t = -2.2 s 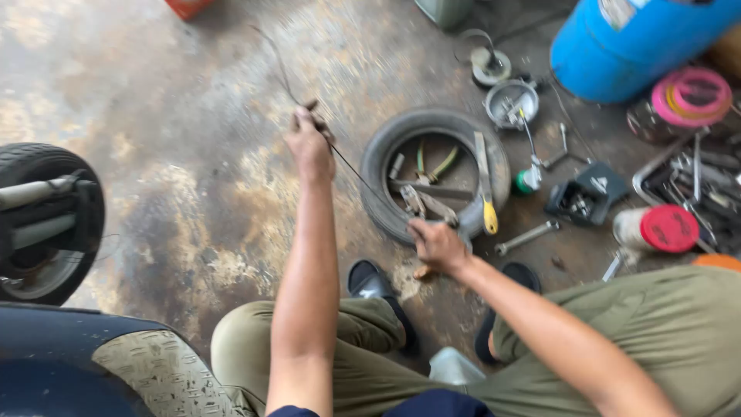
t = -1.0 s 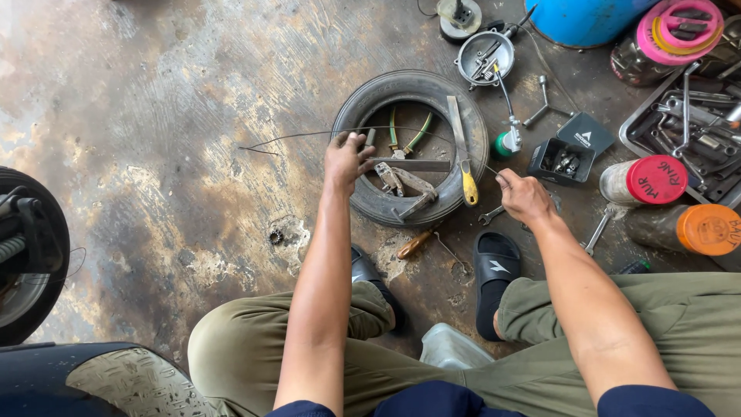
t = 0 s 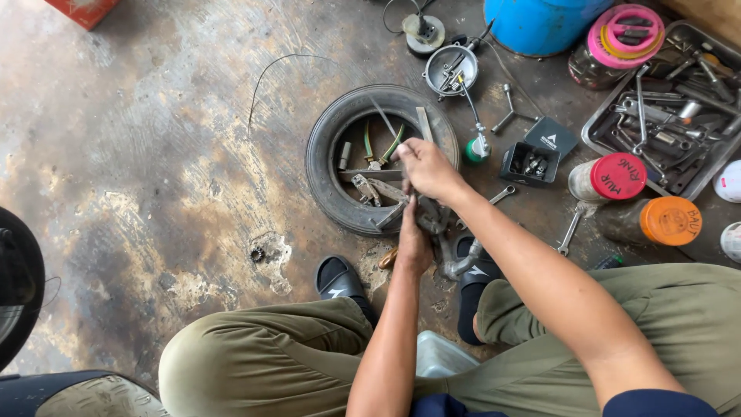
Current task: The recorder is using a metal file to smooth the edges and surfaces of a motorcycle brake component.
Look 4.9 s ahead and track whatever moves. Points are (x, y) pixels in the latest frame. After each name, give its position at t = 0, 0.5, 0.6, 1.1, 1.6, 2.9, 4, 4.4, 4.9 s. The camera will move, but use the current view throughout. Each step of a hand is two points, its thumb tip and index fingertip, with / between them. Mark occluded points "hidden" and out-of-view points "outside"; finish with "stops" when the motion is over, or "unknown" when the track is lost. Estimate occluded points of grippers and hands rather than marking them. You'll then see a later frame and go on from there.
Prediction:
metal brake component with attached cable: (440, 232) (361, 209) (354, 206) (366, 218) (360, 224) (359, 213) (380, 211) (378, 208) (377, 205)
flat metal file with yellow and gray handle: (427, 134) (427, 134) (427, 134) (415, 165) (393, 145) (364, 248) (345, 228) (343, 233) (353, 235)
left hand: (409, 197)/(437, 196) (320, 187)/(325, 176) (307, 186)/(326, 175) (310, 202)/(341, 189) (317, 215)/(344, 196) (330, 208)/(345, 180) (351, 203)/(358, 180) (348, 202)/(360, 180) (339, 203)/(352, 183)
right hand: (404, 145)/(395, 157) (459, 162)/(458, 162) (447, 181)/(447, 181) (432, 205)/(437, 166) (505, 155)/(521, 119) (499, 269)/(505, 222) (483, 248)/(507, 218) (485, 257)/(507, 233) (489, 247)/(501, 237)

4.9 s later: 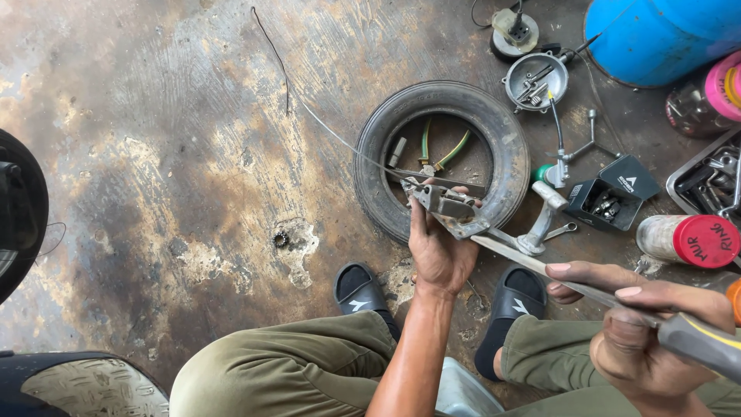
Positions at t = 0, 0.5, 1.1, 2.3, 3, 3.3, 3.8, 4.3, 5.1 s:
flat metal file with yellow and gray handle: (614, 303) (598, 321) (590, 321) (579, 316) (613, 303) (615, 297) (623, 291) (607, 256) (608, 236)
left hand: (411, 198)/(432, 180) (398, 210)/(408, 196) (399, 216)/(420, 206) (402, 211)/(419, 215) (414, 211)/(423, 217) (416, 211)/(427, 217) (410, 212)/(419, 217) stops
right hand: (612, 301)/(638, 295) (582, 320)/(603, 306) (548, 319)/(546, 281) (503, 274)/(500, 254) (536, 276)/(519, 260) (539, 277)/(522, 257) (544, 281)/(545, 255) (535, 251)/(525, 224) (559, 235)/(561, 232)

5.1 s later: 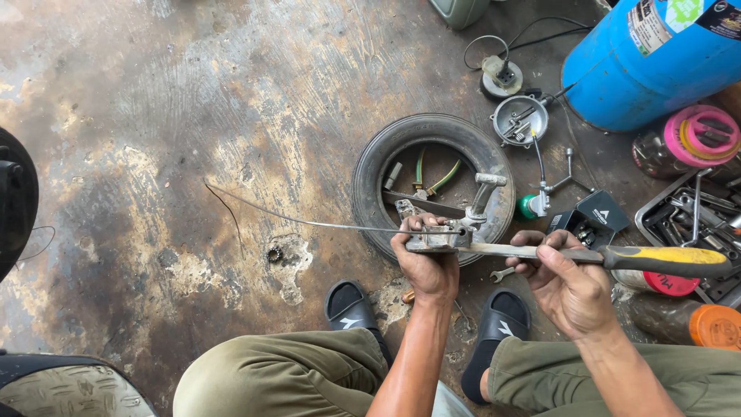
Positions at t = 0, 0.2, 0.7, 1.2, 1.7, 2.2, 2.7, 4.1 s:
metal brake component with attached cable: (446, 236) (448, 237) (448, 241) (438, 234) (423, 234) (427, 232) (426, 229) (421, 238)
flat metal file with yellow and gray handle: (591, 256) (590, 251) (590, 264) (561, 247) (538, 242) (503, 263) (479, 262) (485, 287)
left hand: (406, 230)/(414, 232) (407, 228)/(417, 233) (403, 228)/(415, 234) (402, 226)/(409, 232) (382, 225)/(393, 229) (386, 219)/(403, 223) (368, 219)/(402, 218) (371, 224)/(398, 219)
right hand: (547, 254)/(548, 251) (546, 251)/(546, 248) (539, 258)/(545, 251) (540, 236)/(531, 224) (528, 243)/(562, 224) (505, 267)/(494, 251) (497, 284)/(471, 238) (507, 315)/(475, 274)

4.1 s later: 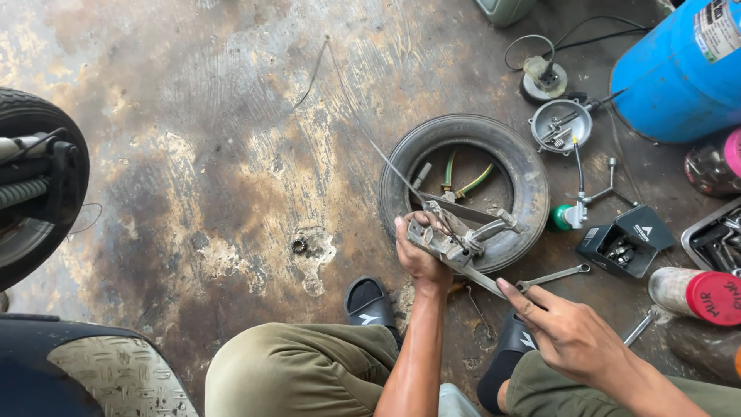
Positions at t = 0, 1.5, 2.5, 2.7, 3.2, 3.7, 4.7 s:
flat metal file with yellow and gray handle: (509, 294) (495, 285) (495, 288) (498, 285) (515, 292) (503, 286) (513, 293)
right hand: (531, 324)/(500, 281) (520, 314)/(488, 271) (524, 317)/(490, 274) (522, 314)/(489, 272) (544, 323)/(510, 280) (533, 317)/(497, 275) (544, 324)/(505, 279)

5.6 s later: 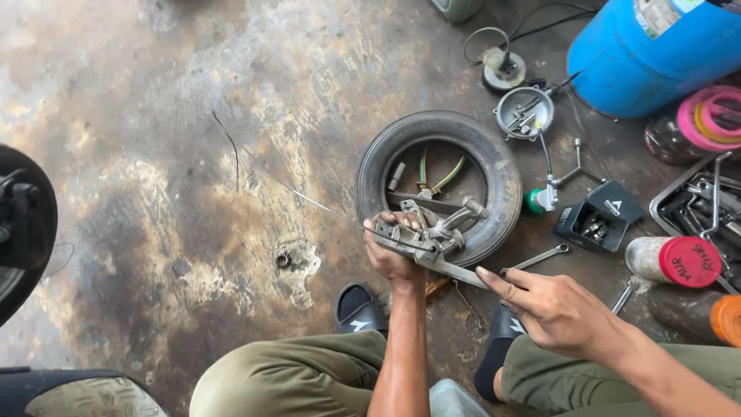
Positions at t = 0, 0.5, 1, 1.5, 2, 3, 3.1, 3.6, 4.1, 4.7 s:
left hand: (369, 228)/(389, 222) (375, 226)/(397, 222) (373, 228)/(394, 224) (385, 226)/(407, 223) (378, 227)/(401, 224) (380, 228)/(406, 224) (378, 227)/(402, 225) (382, 227)/(405, 226) (374, 227)/(396, 223) (363, 225)/(384, 221)

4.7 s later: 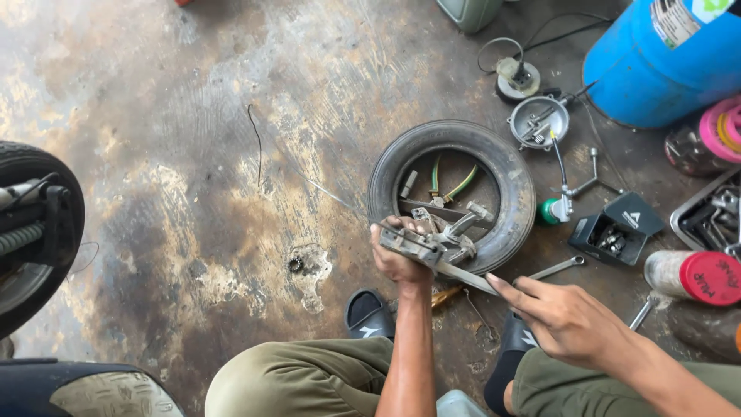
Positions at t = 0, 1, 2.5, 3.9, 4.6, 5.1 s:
metal brake component with attached cable: (424, 242) (419, 236) (434, 225) stops
flat metal file with yellow and gray handle: (496, 288) (510, 278) (487, 271) (470, 271) (454, 260) (462, 261)
left hand: (373, 229)/(394, 225) (379, 220)/(399, 219) (386, 210)/(414, 207) (381, 210)/(408, 213) (375, 213)/(406, 213) (383, 210)/(414, 212)
right hand: (531, 315)/(488, 274) (559, 316)/(514, 270) (526, 303)/(496, 265) (495, 302)/(469, 259) (483, 290)/(453, 249) (494, 296)/(467, 254)

